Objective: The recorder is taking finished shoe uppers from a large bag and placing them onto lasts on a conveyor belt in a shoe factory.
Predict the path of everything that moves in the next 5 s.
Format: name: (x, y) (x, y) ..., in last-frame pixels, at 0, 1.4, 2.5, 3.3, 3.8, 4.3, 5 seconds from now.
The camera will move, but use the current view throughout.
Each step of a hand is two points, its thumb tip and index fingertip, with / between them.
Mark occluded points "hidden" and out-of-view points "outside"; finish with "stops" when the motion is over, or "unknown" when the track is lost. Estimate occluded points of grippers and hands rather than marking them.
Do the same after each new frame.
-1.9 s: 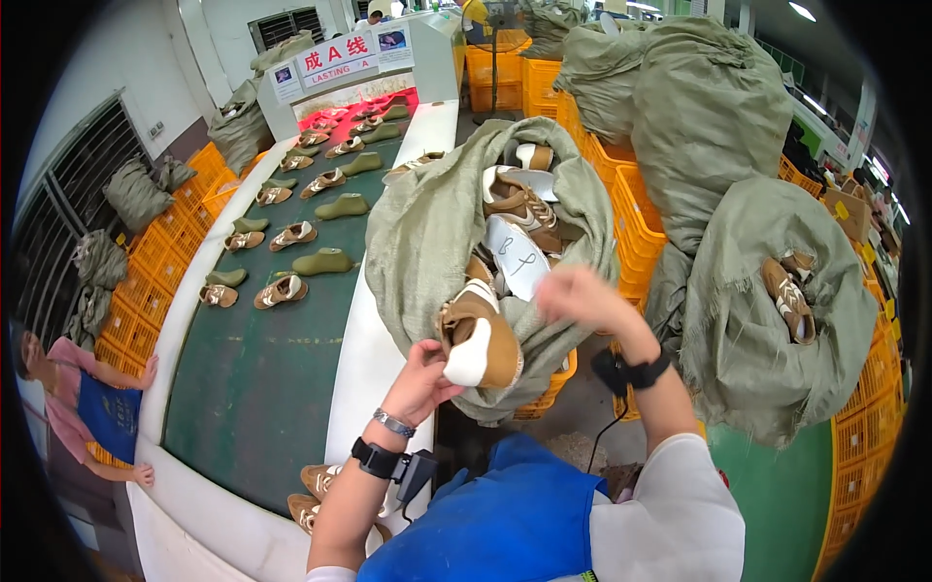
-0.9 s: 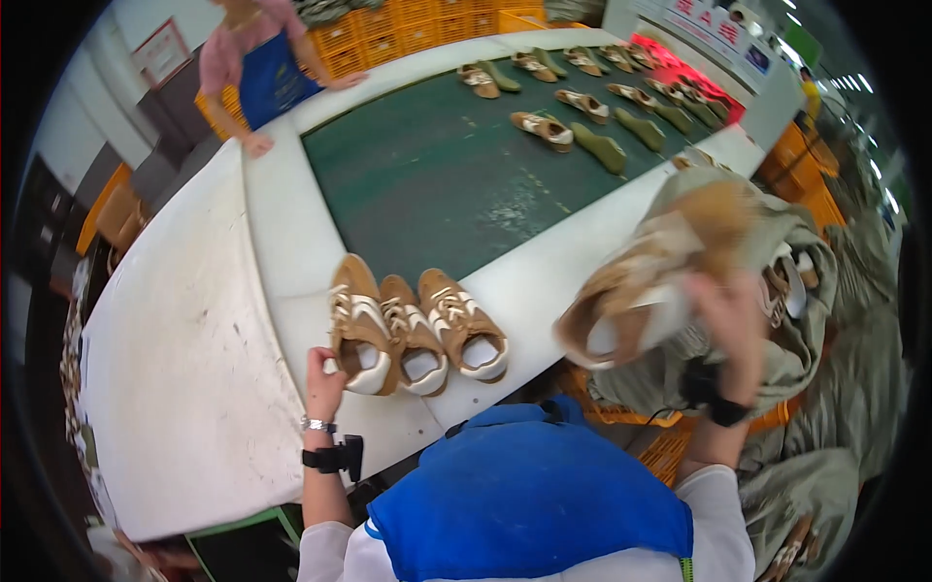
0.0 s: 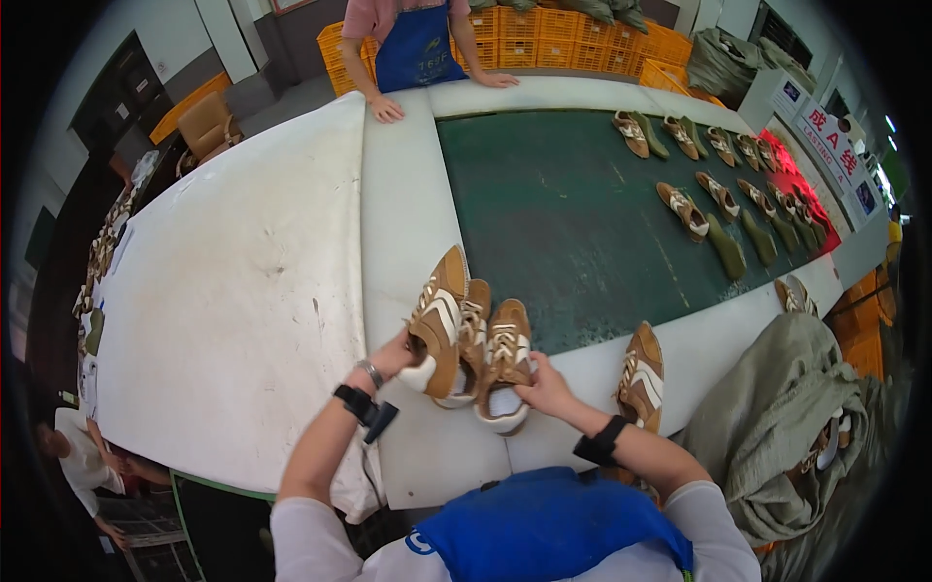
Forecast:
brown and white shoe upper: (437, 320) (579, 111) stops
brown and white shoe upper: (469, 342) (473, 276) (473, 276) (473, 276) (473, 276) (473, 276) hidden
brown and white shoe upper: (505, 364) (467, 277) (467, 277) (467, 277) (467, 277) (467, 277) hidden
brown and white shoe upper: (641, 378) (635, 378) (669, 374) stops
brown and white shoe upper: hidden (791, 467) (795, 414) (616, 390) (639, 397) stops
brown and white shoe upper: hidden hidden hidden hidden (780, 498) (772, 481) (754, 413)
left hand: (421, 360)/(426, 331) (630, 438)/(653, 406) (750, 343)/(753, 325) (592, 421)/(612, 401) (718, 431)/(723, 415) (721, 467)/(739, 462) (725, 427)/(733, 396)
right hand: (514, 391)/(527, 357) (792, 482)/(792, 473) (779, 489)/(787, 453) (785, 471)/(792, 465) (723, 508)/(718, 510) (772, 493)/(775, 486) (779, 483)/(782, 473)

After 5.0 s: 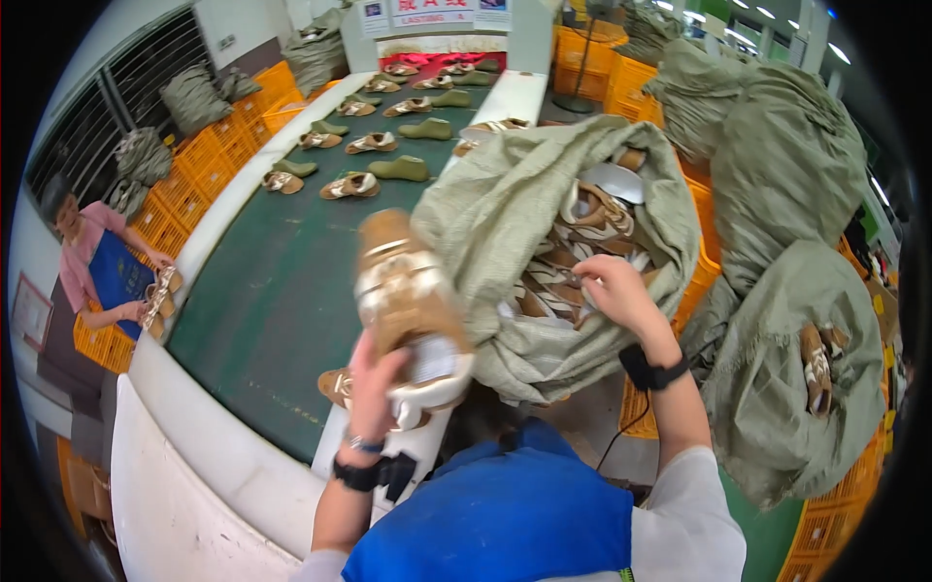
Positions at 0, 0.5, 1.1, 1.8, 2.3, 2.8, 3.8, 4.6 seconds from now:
brown and white shoe upper: (412, 313) (322, 436) (342, 397) (327, 500) (321, 459) (359, 453) (337, 455) (337, 455)
brown and white shoe upper: (550, 298) (556, 306) (600, 205) (335, 433) (326, 453) (382, 395) (382, 395) hidden
brown and white shoe upper: hidden (615, 277) (615, 277) (615, 277) (615, 277) (615, 277) (505, 276) (369, 386)
left hand: (403, 352)/(397, 319) (328, 464)/(314, 448) (351, 439)/(325, 413) (340, 517)/(313, 514) (336, 487)/(307, 478) (363, 469)/(333, 461) (512, 323)/(499, 280) (363, 413)/(335, 397)
right hand: (586, 281)/(577, 270) (596, 339)/(572, 323) (684, 167)/(642, 148) (409, 441)/(408, 448) (409, 450)/(394, 429) (423, 386)/(411, 373) (532, 383)/(576, 315) (560, 225)/(568, 220)

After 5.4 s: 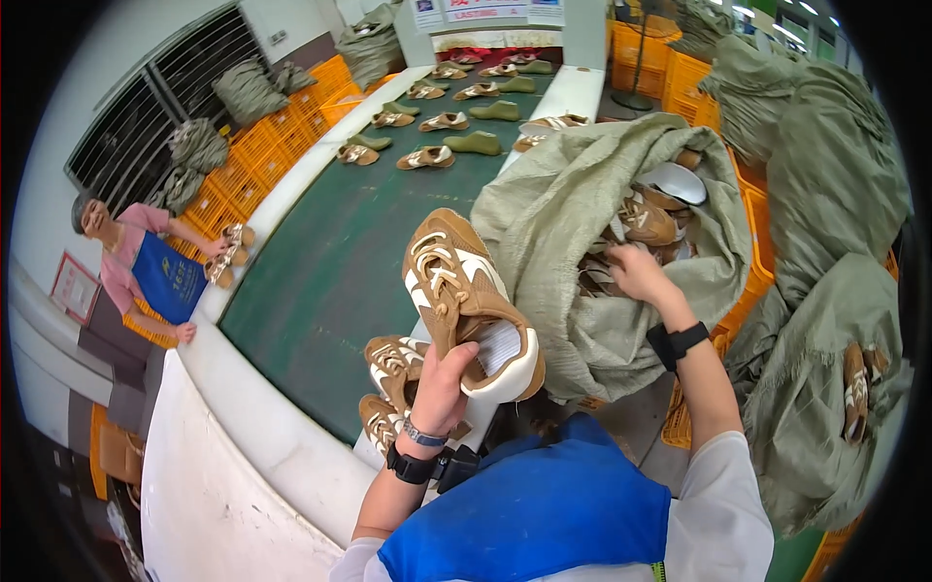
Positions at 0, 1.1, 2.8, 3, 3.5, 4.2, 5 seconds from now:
brown and white shoe upper: (469, 306) (475, 329) (271, 471) (288, 442) (291, 436) (213, 401) (213, 401)
brown and white shoe upper: hidden (698, 227) (380, 341) (280, 364) (225, 430) stops
left hand: (473, 345)/(476, 318) (450, 385)/(443, 346) (299, 491)/(287, 474) (326, 465)/(311, 451) (312, 452)/(298, 450) (549, 333)/(571, 303) (534, 194)/(492, 172)
right hand: (613, 271)/(609, 255) (702, 243)/(723, 239) (469, 359)/(455, 360) (405, 413)/(390, 416) (352, 447)/(329, 447) (540, 332)/(538, 315) (658, 203)/(650, 155)

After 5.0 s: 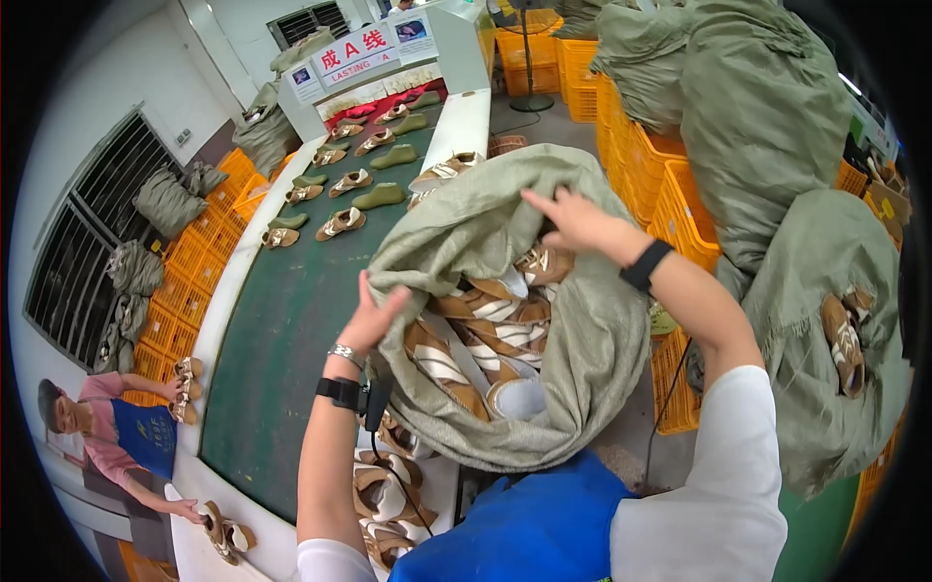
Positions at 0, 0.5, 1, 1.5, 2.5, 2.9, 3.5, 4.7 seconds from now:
brown and white shoe upper: (441, 367) (441, 367) (441, 367) (441, 367) (458, 399) (460, 384) (470, 374) outside
brown and white shoe upper: hidden hidden hidden (522, 409) (513, 408) (531, 366) (547, 311) (359, 471)
left hand: (406, 292)/(366, 272) (378, 281)/(370, 282) (419, 330)/(415, 317) (414, 360)/(396, 308) (462, 493)/(466, 456) (484, 480)/(490, 433) (461, 479)/(457, 461) outside
right hand: (550, 245)/(526, 193) (499, 169)/(508, 157) (477, 187)/(466, 169) (524, 475)/(509, 461) (522, 423)/(501, 393) (538, 374)/(539, 345) (605, 352)/(599, 339) (378, 485)/(358, 468)

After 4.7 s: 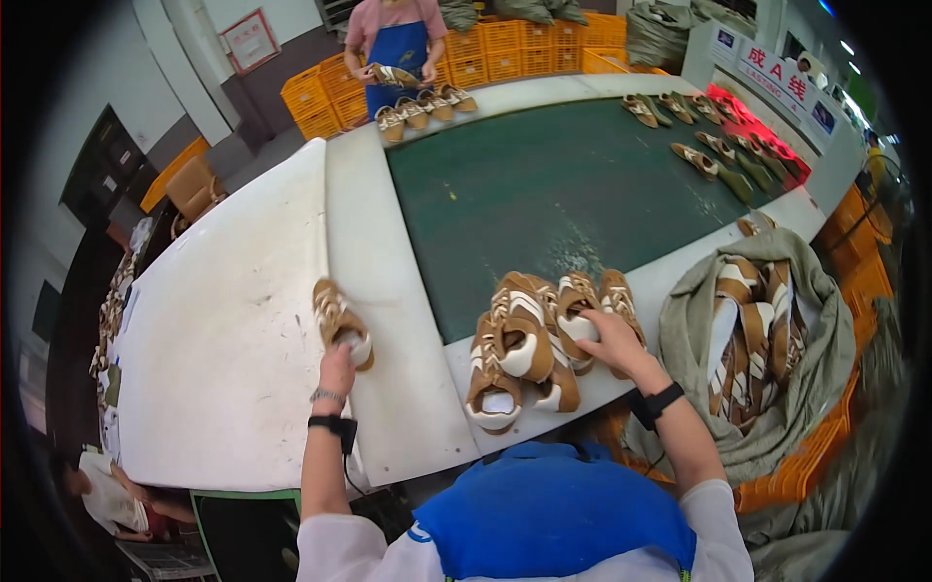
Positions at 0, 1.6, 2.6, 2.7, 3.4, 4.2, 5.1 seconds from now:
brown and white shoe upper: (620, 308) (644, 354) (670, 328) stops
brown and white shoe upper: (492, 381) hidden hidden hidden hidden hidden (431, 375)
brown and white shoe upper: (520, 327) (520, 327) (520, 362) (520, 362) (562, 354) hidden hidden
brown and white shoe upper: (342, 323) (396, 255) stops
brown and white shoe upper: (578, 317) (583, 322) (594, 347) (596, 346) (632, 346) stops
brown and white shoe upper: hidden hidden hidden hidden (736, 351) (632, 323) (543, 381)
brown and white shoe upper: hidden (770, 328) (770, 328) (770, 328) (770, 328) (703, 321) (695, 298)
left hand: (349, 362)/(349, 345) (571, 387)/(572, 362) (527, 427)/(513, 417) (532, 421)/(517, 412) (590, 378)/(594, 351) (605, 365)/(615, 343) (411, 404)/(404, 392)
right hand: (580, 343)/(581, 315) (631, 397)/(628, 387) (605, 409)/(607, 386) (607, 407)/(609, 385) (704, 367)/(721, 363) (683, 343)/(709, 338) (683, 320)/(693, 304)

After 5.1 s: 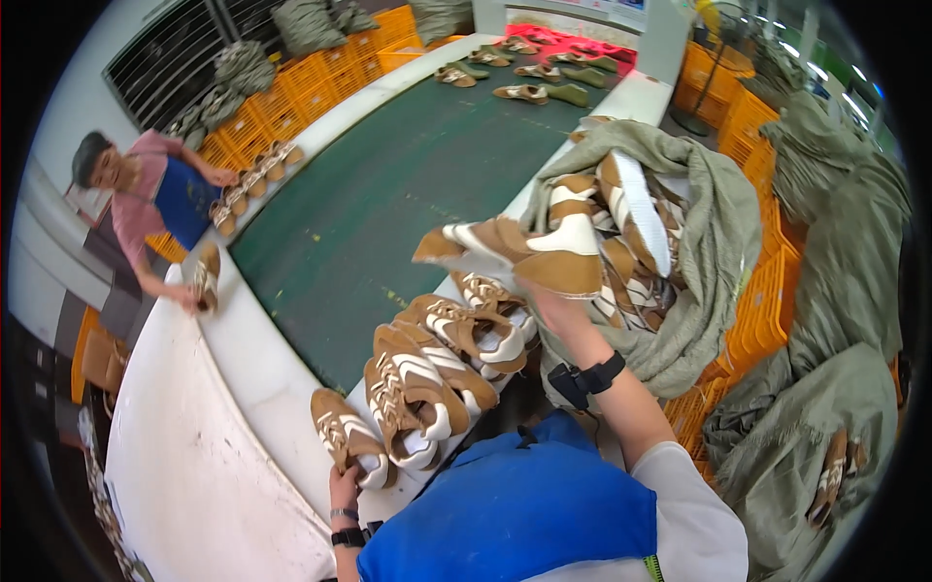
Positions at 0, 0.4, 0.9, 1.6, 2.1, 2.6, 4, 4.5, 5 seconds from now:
brown and white shoe upper: (510, 255) (405, 367) (438, 355) (431, 357) (427, 358) (427, 358) (427, 358) (427, 358) (515, 332)
brown and white shoe upper: (635, 211) (635, 211) (637, 199) (490, 350) (252, 336) (227, 158) stops
brown and white shoe upper: hidden hidden hidden (615, 271) (616, 263) (632, 202) (351, 419) (421, 416) hidden
brown and white shoe upper: hidden hidden hidden hidden hidden hidden (605, 273) (616, 273) (628, 275)
left hand: (348, 470)/(338, 462) (412, 420)/(380, 377) (434, 411)/(432, 377) (420, 406)/(389, 318) (273, 356)/(249, 339) (477, 381)/(479, 346) (357, 453)/(360, 459) (408, 407)/(404, 387) (473, 376)/(474, 325)
right hand: (518, 278)/(522, 257) (431, 354)/(414, 332) (632, 243)/(653, 218) (538, 284)/(512, 298) (610, 275)/(628, 252) (656, 215)/(670, 190) (622, 283)/(633, 267) (621, 271)/(630, 262) (659, 259)/(638, 239)

